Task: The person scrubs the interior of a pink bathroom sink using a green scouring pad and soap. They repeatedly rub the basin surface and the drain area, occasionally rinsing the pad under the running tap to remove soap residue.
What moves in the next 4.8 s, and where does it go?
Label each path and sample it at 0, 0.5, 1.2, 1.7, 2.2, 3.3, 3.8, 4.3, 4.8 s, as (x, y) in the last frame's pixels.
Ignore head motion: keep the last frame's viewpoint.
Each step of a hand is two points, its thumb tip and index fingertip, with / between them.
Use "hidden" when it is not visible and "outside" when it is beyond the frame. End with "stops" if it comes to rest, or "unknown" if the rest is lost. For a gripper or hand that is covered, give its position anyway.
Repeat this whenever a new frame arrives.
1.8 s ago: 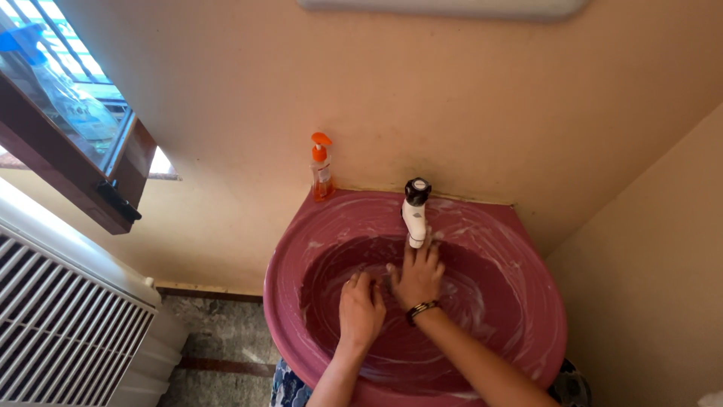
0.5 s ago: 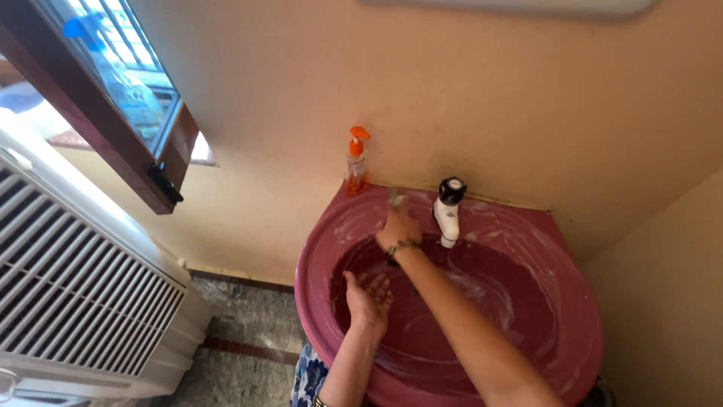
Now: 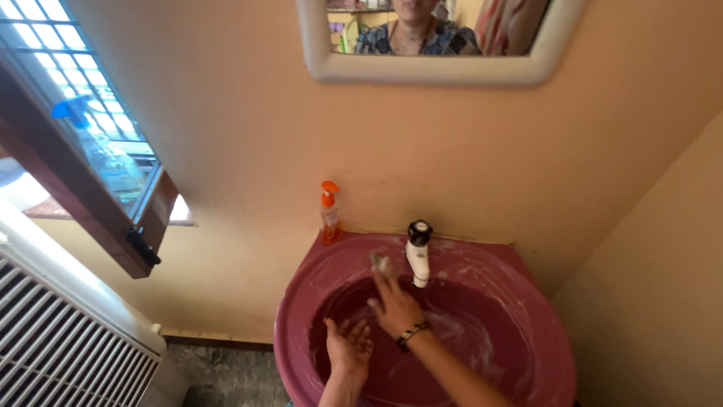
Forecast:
green scouring pad: (380, 263) (436, 249) (429, 312) outside outside (435, 353) (417, 364) (397, 376) (447, 327)
left hand: (327, 320)/(349, 319) (330, 321)/(349, 320) (377, 333)/(373, 329) (371, 328)/(368, 323) (370, 330)/(368, 324) (374, 332)/(371, 328) stops
right hand: (372, 299)/(379, 267) (441, 266)/(435, 247) (444, 324)/(437, 317) (419, 389)/(414, 380) outside (432, 358)/(432, 347) (424, 375)/(426, 362) (406, 383)/(398, 373) (427, 365)/(430, 357)

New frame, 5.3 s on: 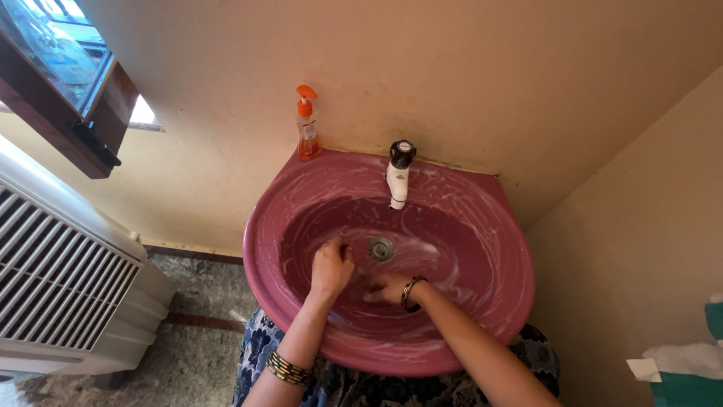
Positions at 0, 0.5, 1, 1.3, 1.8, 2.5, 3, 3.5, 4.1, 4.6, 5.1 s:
green scouring pad: (361, 285) (355, 296) (390, 238) (381, 263) (366, 305) (418, 321) (358, 288) (365, 255) (372, 217) (356, 210) (339, 208)
right hand: (373, 296)/(373, 285) (352, 297)/(346, 291) (379, 257)/(383, 246) (348, 288)/(351, 284) (369, 294)/(364, 293) (431, 303)/(431, 298) (368, 299)/(358, 289) (349, 280)/(344, 274) (352, 252)/(358, 223) (350, 245)/(350, 207) (335, 237)/(341, 216)

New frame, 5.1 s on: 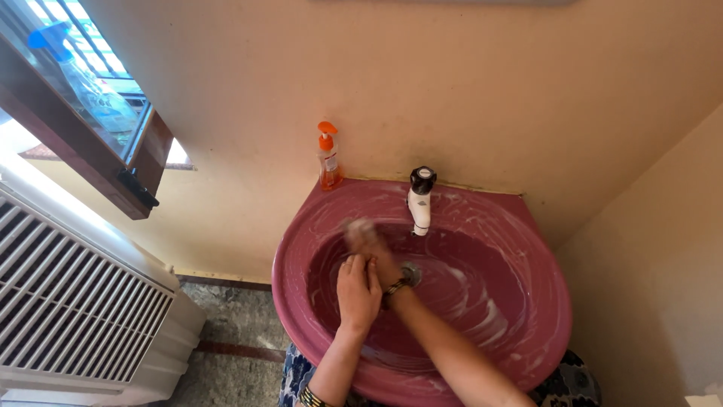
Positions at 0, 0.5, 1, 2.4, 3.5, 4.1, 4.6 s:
green scouring pad: (359, 230) (320, 295) hidden (477, 243) (400, 307) (399, 323) (398, 337)
right hand: (356, 259)/(362, 237) (334, 311)/(333, 295) (367, 304)/(365, 291) (484, 256)/(472, 240) (403, 314)/(409, 307) (424, 316)/(422, 304) (409, 344)/(403, 332)

